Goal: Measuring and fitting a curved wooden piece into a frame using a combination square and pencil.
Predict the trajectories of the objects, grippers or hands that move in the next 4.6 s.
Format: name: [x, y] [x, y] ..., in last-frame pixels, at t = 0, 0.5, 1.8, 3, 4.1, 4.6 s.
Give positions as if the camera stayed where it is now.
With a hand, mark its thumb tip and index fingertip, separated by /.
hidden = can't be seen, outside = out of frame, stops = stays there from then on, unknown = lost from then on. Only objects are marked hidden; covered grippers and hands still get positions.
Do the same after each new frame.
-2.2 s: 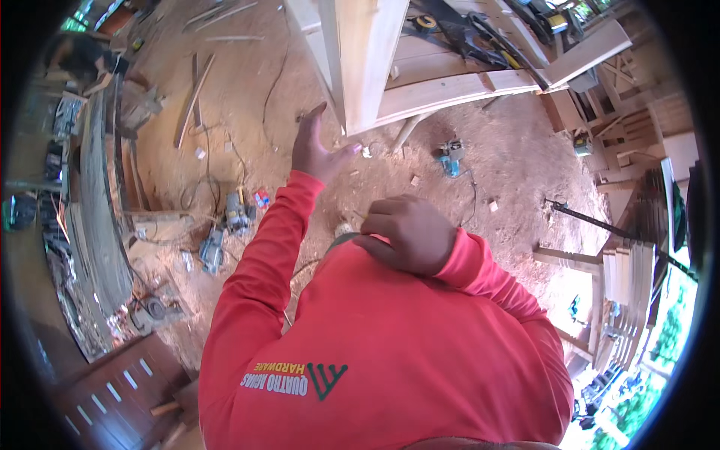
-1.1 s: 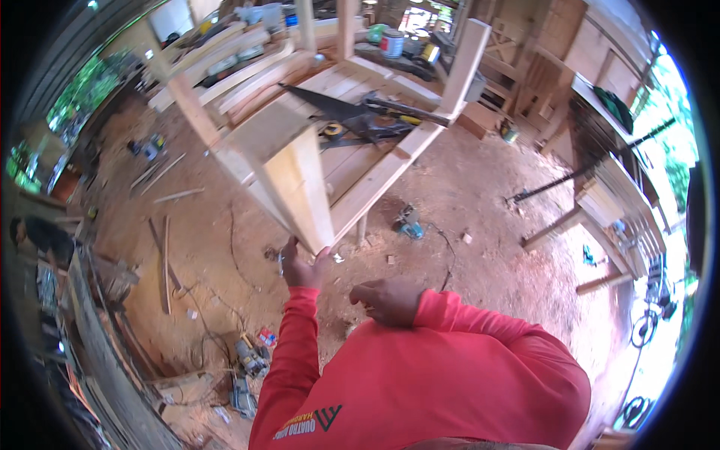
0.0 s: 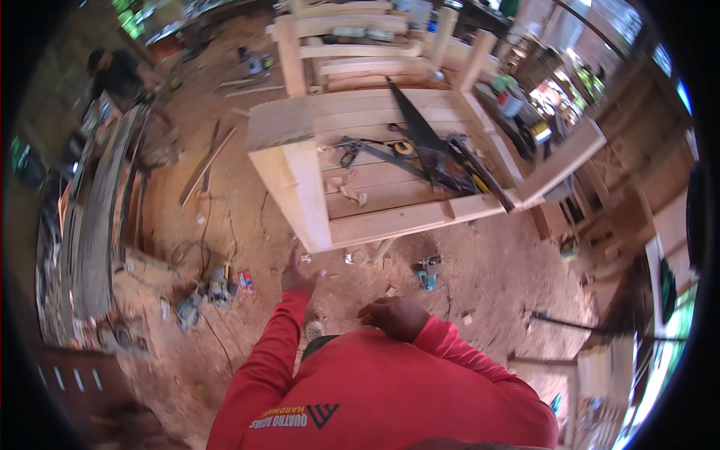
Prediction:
curved wooden piece: [335, 25] [335, 25] [335, 25] [338, 9] [250, 2] [284, 6]
left hand: [322, 268]/[301, 247] [273, 364]/[278, 369] [271, 105]/[274, 106] [288, 35]/[308, 24] [262, 7]/outside [281, 14]/[303, 17]
right hand: [366, 318]/[365, 314] [274, 306]/[271, 303] [267, 161]/[273, 162] [269, 148]/[279, 151] [233, 96]/[284, 48] [297, 135]/[450, 122]

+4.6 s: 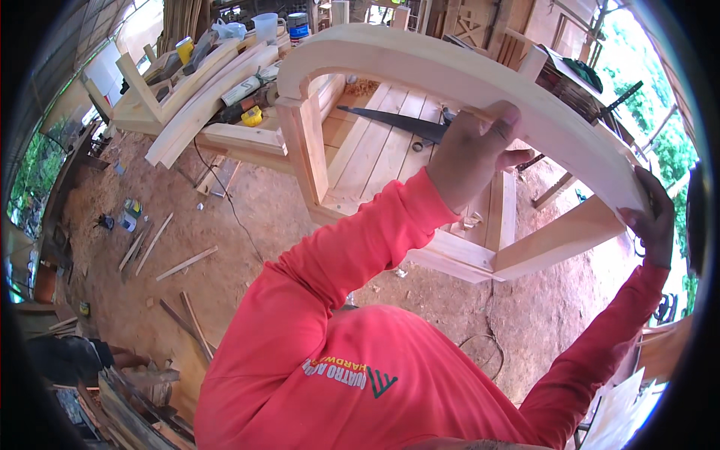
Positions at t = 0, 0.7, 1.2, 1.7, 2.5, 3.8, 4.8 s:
curved wooden piece: [478, 84] [537, 124] [498, 112] [462, 84] [473, 69] [498, 86] [498, 94]
left hand: [514, 109]/[526, 106] [466, 103]/[479, 89] [227, 76]/[223, 56] [279, 97]/[291, 70] [243, 87]/[251, 63] [243, 89]/[250, 63] [251, 96]/[259, 68]
right hand: [627, 211]/[638, 167] [637, 193]/[630, 163] [638, 217]/[626, 201] [647, 222]/[638, 204] [614, 215]/[614, 189] [599, 211]/[610, 181] [617, 213]/[623, 184]

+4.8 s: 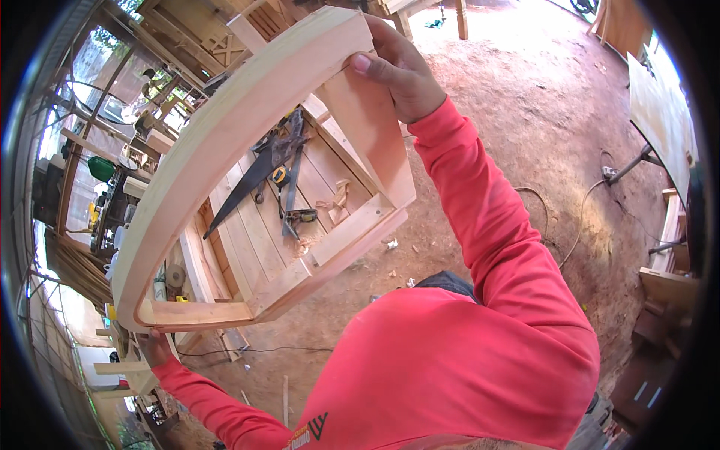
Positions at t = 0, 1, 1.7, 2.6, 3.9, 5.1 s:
curved wooden piece: [208, 135] [215, 143] [211, 153] [175, 187] [193, 179] [179, 155]
left hand: [151, 330]/[138, 307] [152, 330]/[141, 310] [155, 328]/[147, 310] [163, 322]/[150, 295] [160, 304]/[151, 312] [144, 312]/[139, 319]
right hand: [354, 56]/[340, 18] [360, 52]/[338, 19] [377, 44]/[358, 28] [432, 12]/[414, 11] [410, 39]/[404, 35] [335, 88]/[339, 43]

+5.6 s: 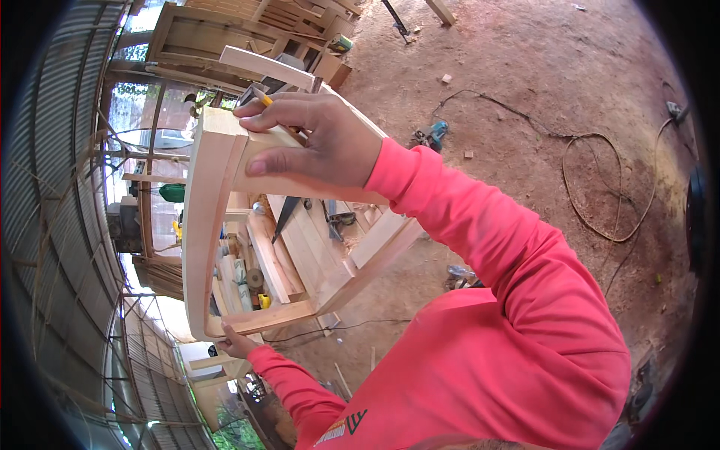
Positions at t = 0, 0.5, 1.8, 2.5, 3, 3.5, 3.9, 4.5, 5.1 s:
curved wooden piece: [205, 214] [216, 222] [242, 208] [258, 205] [258, 209] [258, 211] [249, 219] [235, 234] [251, 219]
yellow pencil: [271, 106] [277, 90] hidden [287, 98] [294, 89] [295, 96] [294, 93] [286, 103] [285, 98]
right hand: [258, 171]/[251, 125] [265, 172]/[253, 119] [301, 126]/[298, 84] [303, 166]/[267, 109] [304, 166]/[264, 107] [303, 168]/[270, 110] [296, 173]/[262, 111] [290, 181]/[252, 117] [295, 176]/[257, 111]

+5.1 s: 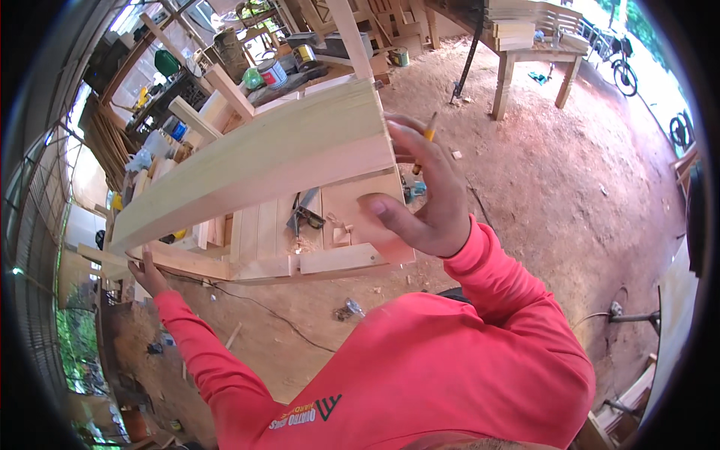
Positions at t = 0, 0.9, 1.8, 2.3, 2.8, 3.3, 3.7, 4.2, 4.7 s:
curved wooden piece: [248, 169] [258, 157] [272, 156] [260, 162] [257, 158] [263, 157] [254, 155] stops
yellow pencil: [426, 139] hidden [429, 123] [399, 118] [413, 125] [442, 119] [448, 203] [428, 180] hidden
left hand: [144, 246]/[133, 249] [253, 196]/[210, 136] [307, 176]/[295, 97] [297, 179]/[285, 99] [302, 179]/[284, 98] [306, 177]/[289, 97] [286, 233]/[252, 196] [301, 232]/[325, 223] [367, 272]/[373, 275]
right hand: [369, 203]/[391, 121] [382, 174]/[398, 76] [376, 181]/[392, 80] [381, 186]/[388, 87] [389, 179]/[388, 97] [414, 171]/[415, 89] [417, 251]/[399, 257] [367, 261]/[347, 264] [489, 182]/[488, 185]

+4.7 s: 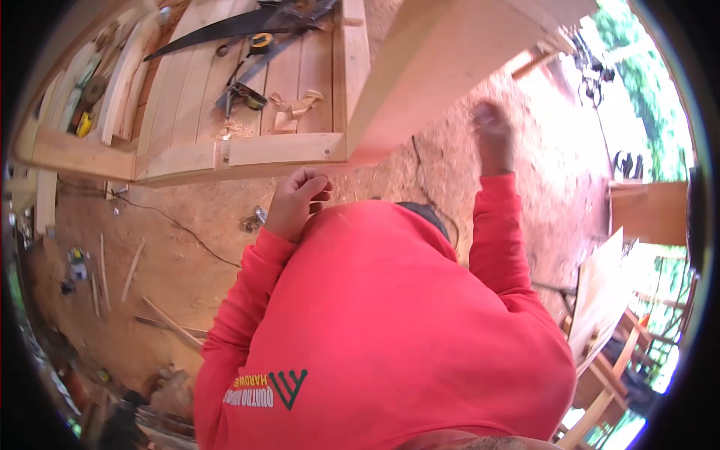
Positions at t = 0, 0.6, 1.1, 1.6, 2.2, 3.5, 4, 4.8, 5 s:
yellow pencil: hidden hidden [334, 115] [334, 115] [329, 120] hidden hidden [320, 155] [317, 172]
left hand: [321, 169]/[326, 174] [351, 237]/[349, 237] [391, 202]/[387, 202] [344, 160]/[344, 163] [324, 130]/[320, 134] [413, 256]/[402, 257] [366, 251]/[366, 248] [322, 157]/[319, 130] [317, 167]/[316, 143]
right hand: [478, 106]/[474, 109] [421, 232]/[421, 227] [433, 247]/[429, 243] [424, 247]/[426, 243] [429, 222]/[430, 220] [476, 223]/[472, 217] [467, 134]/[469, 135] outside [559, 4]/outside

